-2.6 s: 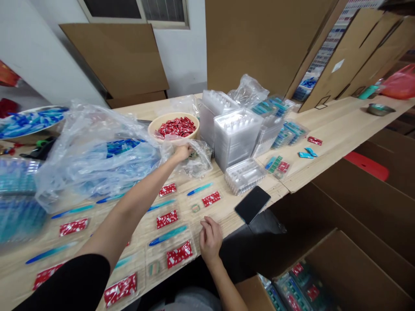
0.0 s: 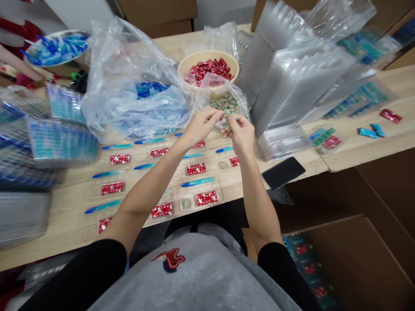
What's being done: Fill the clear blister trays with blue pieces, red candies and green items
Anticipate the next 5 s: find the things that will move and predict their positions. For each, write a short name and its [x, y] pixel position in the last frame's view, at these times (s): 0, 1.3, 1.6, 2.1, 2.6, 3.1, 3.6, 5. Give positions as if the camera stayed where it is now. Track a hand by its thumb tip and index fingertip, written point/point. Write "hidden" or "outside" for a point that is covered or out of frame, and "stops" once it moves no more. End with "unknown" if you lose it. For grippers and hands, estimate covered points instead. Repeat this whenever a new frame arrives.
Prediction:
stack of small green packets: [225, 120] [228, 108] [227, 108] [228, 107] [224, 105] [219, 102] [225, 101] [207, 137]
left hand: [224, 114]/[224, 122] [226, 109]/[227, 112] [224, 106]/[224, 114] [221, 105]/[225, 111] [221, 107]/[226, 112] [215, 102]/[218, 103] [222, 103]/[225, 102] [207, 148]/[213, 126]
right hand: [224, 110]/[227, 118] [226, 108]/[230, 112] [231, 110]/[231, 108] [230, 105]/[232, 101] [225, 102]/[224, 102] [221, 101]/[221, 96] [218, 105]/[221, 103] [206, 143]/[205, 131]

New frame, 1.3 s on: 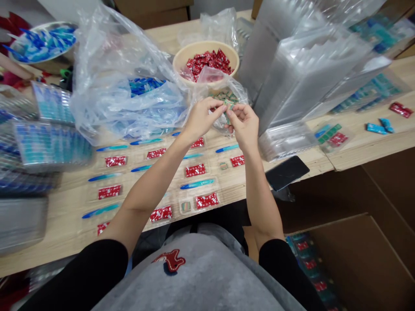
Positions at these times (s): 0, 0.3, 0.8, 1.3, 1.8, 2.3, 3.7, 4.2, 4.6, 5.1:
stack of small green packets: [228, 106] [227, 106] [227, 105] [224, 102] [218, 99] [225, 98] [203, 147] [188, 158] [178, 174] [176, 174]
left hand: [225, 107]/[226, 111] [224, 104]/[224, 113] [220, 102]/[224, 109] [220, 104]/[226, 110] [214, 100]/[216, 100] [221, 100]/[225, 99] [204, 157]/[210, 132] [169, 167]/[165, 145] [160, 193]/[164, 187] [160, 188]/[165, 182]
right hand: [226, 107]/[230, 110] [231, 108]/[231, 106] [230, 102]/[232, 98] [224, 99]/[224, 99] [220, 97]/[220, 92] [217, 103]/[220, 100] [202, 153]/[201, 137] [190, 163]/[195, 156] [178, 173]/[182, 172] [177, 172]/[175, 173]

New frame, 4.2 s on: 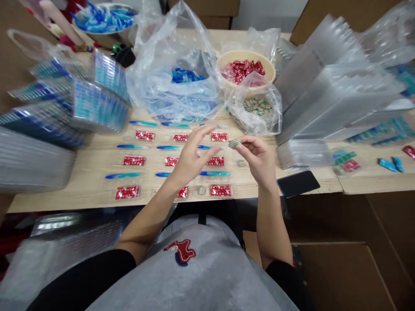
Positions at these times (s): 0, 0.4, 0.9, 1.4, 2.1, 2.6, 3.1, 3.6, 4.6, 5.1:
stack of small green packets: [235, 143] [202, 161] [197, 162] stops
left hand: [216, 147]/[216, 129] [181, 174]/[185, 170] [181, 170]/[185, 166] [177, 170]/[182, 166] [256, 111]/[259, 112] [257, 120]/[256, 118] [256, 119]/[256, 116] [256, 115]/[256, 114] [262, 103]/[258, 105] [258, 107]/[261, 105]
right hand: [235, 148]/[237, 144] [201, 161]/[204, 160] [198, 160]/[195, 161] [199, 161]/[197, 163] [266, 131]/[270, 118] [251, 181]/[249, 176] [251, 182]/[247, 177] [253, 181]/[250, 177] [258, 110]/[258, 104] [266, 104]/[262, 103]

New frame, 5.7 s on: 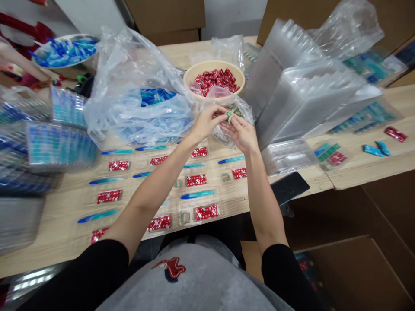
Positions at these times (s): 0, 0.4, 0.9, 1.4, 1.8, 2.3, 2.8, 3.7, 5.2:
stack of small green packets: [230, 115] [226, 114] [225, 113] [229, 116] [228, 114] [229, 114] [229, 121] [228, 166] [193, 173]
left hand: [226, 118]/[228, 115] [226, 116]/[226, 116] [221, 106]/[221, 108] [225, 118]/[231, 116] [225, 118]/[231, 112] [227, 117]/[228, 113] [225, 125]/[227, 119] [222, 179]/[224, 162] [190, 181]/[195, 166]
right hand: [229, 114]/[225, 114] [224, 118]/[223, 109] [223, 115]/[225, 106] [225, 116]/[224, 112] [225, 114]/[225, 106] [227, 114]/[223, 107] [231, 124]/[229, 115] [230, 171]/[220, 148] [200, 178]/[191, 154]

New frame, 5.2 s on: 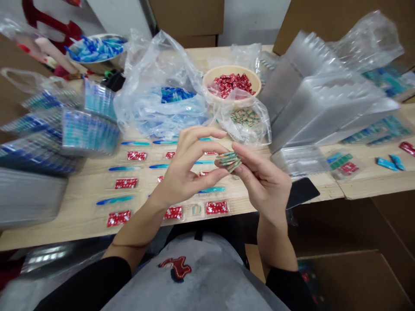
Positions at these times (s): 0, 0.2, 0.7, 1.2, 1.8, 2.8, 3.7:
stack of small green packets: [228, 161] [200, 174] [166, 165] [176, 176] [179, 197] [194, 151] [194, 149]
small green packet: hidden hidden [217, 143] [244, 124] hidden hidden hidden
left hand: [226, 168]/[228, 155] [197, 176]/[204, 167] [161, 169]/[167, 166] [170, 180]/[178, 175] [176, 196]/[183, 194] [158, 201]/[165, 199] [152, 196]/[160, 195]
right hand: [232, 167]/[230, 143] [207, 178]/[202, 156] [219, 144]/[220, 138] [237, 131]/[236, 128] [187, 201]/[174, 184] [195, 155]/[196, 153] [191, 149]/[193, 148]

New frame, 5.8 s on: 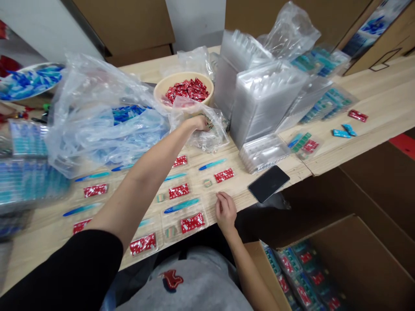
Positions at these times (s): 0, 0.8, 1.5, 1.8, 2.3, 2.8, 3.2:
stack of small green packets: [208, 124] [202, 127] [201, 126] stops
left hand: [211, 127]/[207, 127] [202, 125]/[202, 122] [199, 127]/[200, 121] [199, 127]/[200, 121] [198, 126]/[196, 121] [199, 124]/[201, 118] [198, 128]/[201, 118]
right hand: [220, 200]/[214, 194] [200, 127]/[200, 122] [202, 123]/[201, 122] [201, 122]/[201, 123] [200, 121]/[201, 121] [198, 126]/[198, 121] [200, 126]/[196, 117]

